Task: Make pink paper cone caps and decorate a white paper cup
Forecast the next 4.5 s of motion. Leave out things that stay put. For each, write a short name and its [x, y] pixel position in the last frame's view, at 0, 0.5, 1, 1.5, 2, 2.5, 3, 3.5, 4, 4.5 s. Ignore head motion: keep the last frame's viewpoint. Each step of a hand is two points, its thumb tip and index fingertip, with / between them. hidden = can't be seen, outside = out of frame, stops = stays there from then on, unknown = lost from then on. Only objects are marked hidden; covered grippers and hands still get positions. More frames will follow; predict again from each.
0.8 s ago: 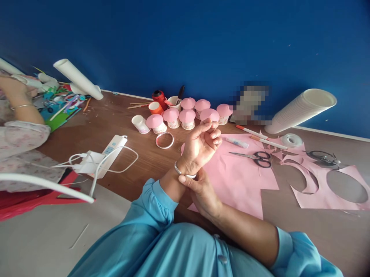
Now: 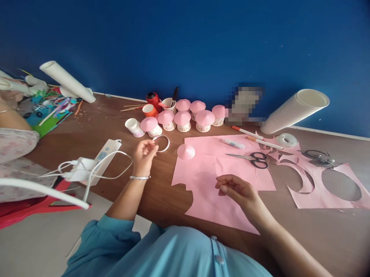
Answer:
white paper cup: [134, 127] [133, 128] [136, 138] [180, 156] [212, 173] [213, 165] [214, 165] [215, 159] [211, 145] [210, 142]
pink paper cone: hidden hidden hidden hidden hidden hidden hidden [153, 103] [176, 116] [213, 167]
left hand: [159, 145]/[152, 143] [142, 133]/[125, 127] [145, 141]/[131, 135] [188, 163]/[189, 151] [218, 181]/[215, 162] [149, 114]/[150, 115] [155, 113]/[154, 115] [144, 101]/[146, 104] [162, 119]/[161, 119] [202, 165]/[201, 165]
right hand: [221, 186]/[217, 182] [221, 188]/[217, 184] [219, 185]/[216, 184] [219, 184]/[217, 181] [202, 181]/[207, 159] [207, 174]/[212, 157] [209, 173]/[213, 160] [208, 168]/[214, 155] [205, 151]/[212, 139] [213, 151]/[214, 135]

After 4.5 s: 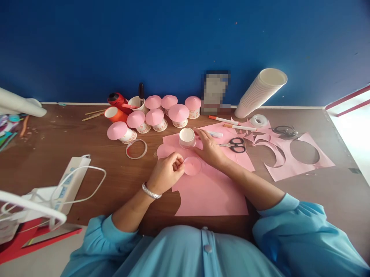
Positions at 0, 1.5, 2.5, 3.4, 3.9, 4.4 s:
white paper cup: [187, 138] [188, 137] [188, 139] [192, 149] [169, 147] [178, 164]
pink paper cone: [192, 165] [202, 155] stops
pink paper sheet with curved cutouts: [208, 187] [208, 187] [208, 187] [208, 187] [202, 190] [203, 179]
left hand: [183, 165]/[182, 165] [186, 160]/[183, 160] [193, 143]/[190, 130] [189, 155]/[195, 140] [178, 154]/[169, 137] [185, 168]/[181, 151]
right hand: [193, 146]/[191, 130] [218, 159]/[217, 162] [219, 154]/[216, 147] [202, 143]/[194, 142] [215, 210]/[207, 201] [198, 207]/[192, 187]

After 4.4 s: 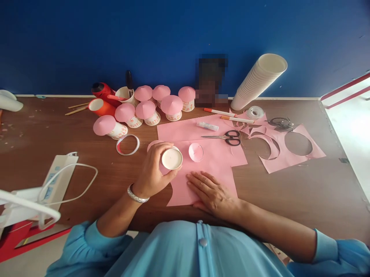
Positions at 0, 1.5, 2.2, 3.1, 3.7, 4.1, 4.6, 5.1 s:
white paper cup: [171, 160] [181, 150] [181, 150] [189, 151] [192, 148] [191, 141] [181, 134] [175, 133]
glue tube: [208, 125] [205, 166] [226, 160] [234, 143] [239, 131] [225, 123] [208, 134] [199, 141]
small clear glue cap: hidden [192, 170] [180, 168] hidden hidden [180, 168] stops
left hand: [179, 163]/[174, 147] [195, 174]/[191, 168] [182, 174]/[181, 164] [197, 163]/[196, 151] [202, 162]/[200, 143] [203, 153]/[198, 133] [190, 141]/[182, 128] [198, 153]/[190, 138]
right hand: [193, 202]/[186, 183] [203, 171]/[200, 165] [237, 151]/[228, 155] [201, 154]/[196, 155] [245, 101]/[233, 117] [225, 123]/[224, 119] [212, 132]/[209, 130] [205, 141]/[202, 138]

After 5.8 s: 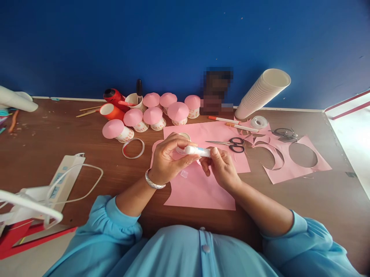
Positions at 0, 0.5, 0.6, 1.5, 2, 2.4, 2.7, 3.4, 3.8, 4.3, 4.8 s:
white paper cup: [183, 141] [183, 141] [183, 141] [183, 141] [183, 141] [183, 141] [183, 141] [194, 144] [193, 147] [195, 151] [198, 152]
glue tube: [198, 151] [198, 154] [196, 153] [199, 150] [203, 152] [208, 150] [234, 133] [227, 137] [213, 147] [216, 146] [219, 143]
left hand: [199, 155]/[194, 150] [203, 156]/[197, 153] [201, 155]/[191, 154] [199, 154]/[195, 149] [199, 156]/[199, 144] [198, 161]/[197, 139] [185, 154]/[173, 125] [198, 152]/[194, 135] [201, 154]/[197, 140] [203, 155]/[200, 143] [197, 153]/[200, 143]
right hand: [211, 147]/[202, 165] [212, 144]/[198, 158] [207, 151]/[198, 152] [208, 157]/[200, 149] [203, 159]/[204, 153] [211, 153]/[210, 148] [243, 125]/[234, 135] [219, 143]/[222, 136] [203, 155]/[207, 144] [204, 154]/[208, 144] [206, 149]/[213, 143]

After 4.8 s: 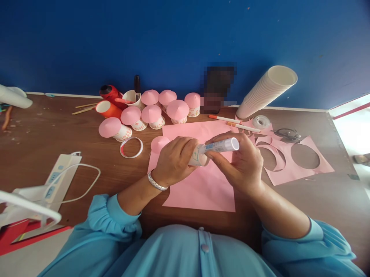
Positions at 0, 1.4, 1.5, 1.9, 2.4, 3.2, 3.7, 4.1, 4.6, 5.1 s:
white paper cup: [198, 155] [191, 151] [190, 151] [186, 148] [187, 152] [195, 160] [190, 157] [184, 148] [182, 147] [181, 146]
glue tube: [220, 145] [224, 132] [224, 134] [224, 140] [225, 140] [219, 132] [224, 137] [221, 150] [219, 152] [209, 162]
left hand: [197, 154]/[200, 144] [201, 155]/[193, 138] [201, 154]/[193, 138] [199, 152]/[189, 138] [200, 156]/[192, 140] [203, 166]/[199, 149] [205, 162]/[198, 145] [200, 155]/[188, 137] [198, 150]/[186, 134] [201, 152]/[184, 132]
right hand: [206, 151]/[214, 145] [210, 139]/[217, 133] [211, 140]/[216, 135] [210, 146]/[218, 141] [211, 146]/[219, 140] [203, 142]/[212, 134] [208, 146]/[218, 142] [205, 154]/[216, 147] [202, 154]/[216, 148] [194, 166]/[207, 161]

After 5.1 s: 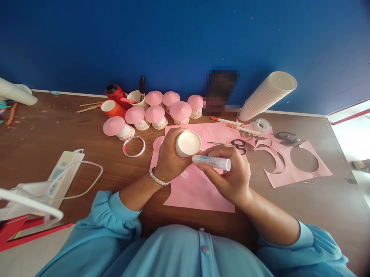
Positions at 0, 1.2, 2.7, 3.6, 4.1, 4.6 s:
white paper cup: [188, 144] [194, 151] [193, 146] [179, 141] stops
glue tube: [212, 162] [228, 141] [211, 160] hidden hidden hidden
left hand: [204, 152]/[188, 132] [202, 152]/[198, 140] [192, 148]/[191, 136] [191, 145]/[184, 136] stops
right hand: [198, 165]/[210, 160] [215, 142]/[225, 140] [197, 160]/[208, 156] [231, 129]/[223, 110] [237, 113]/[227, 91] [244, 108]/[234, 86]

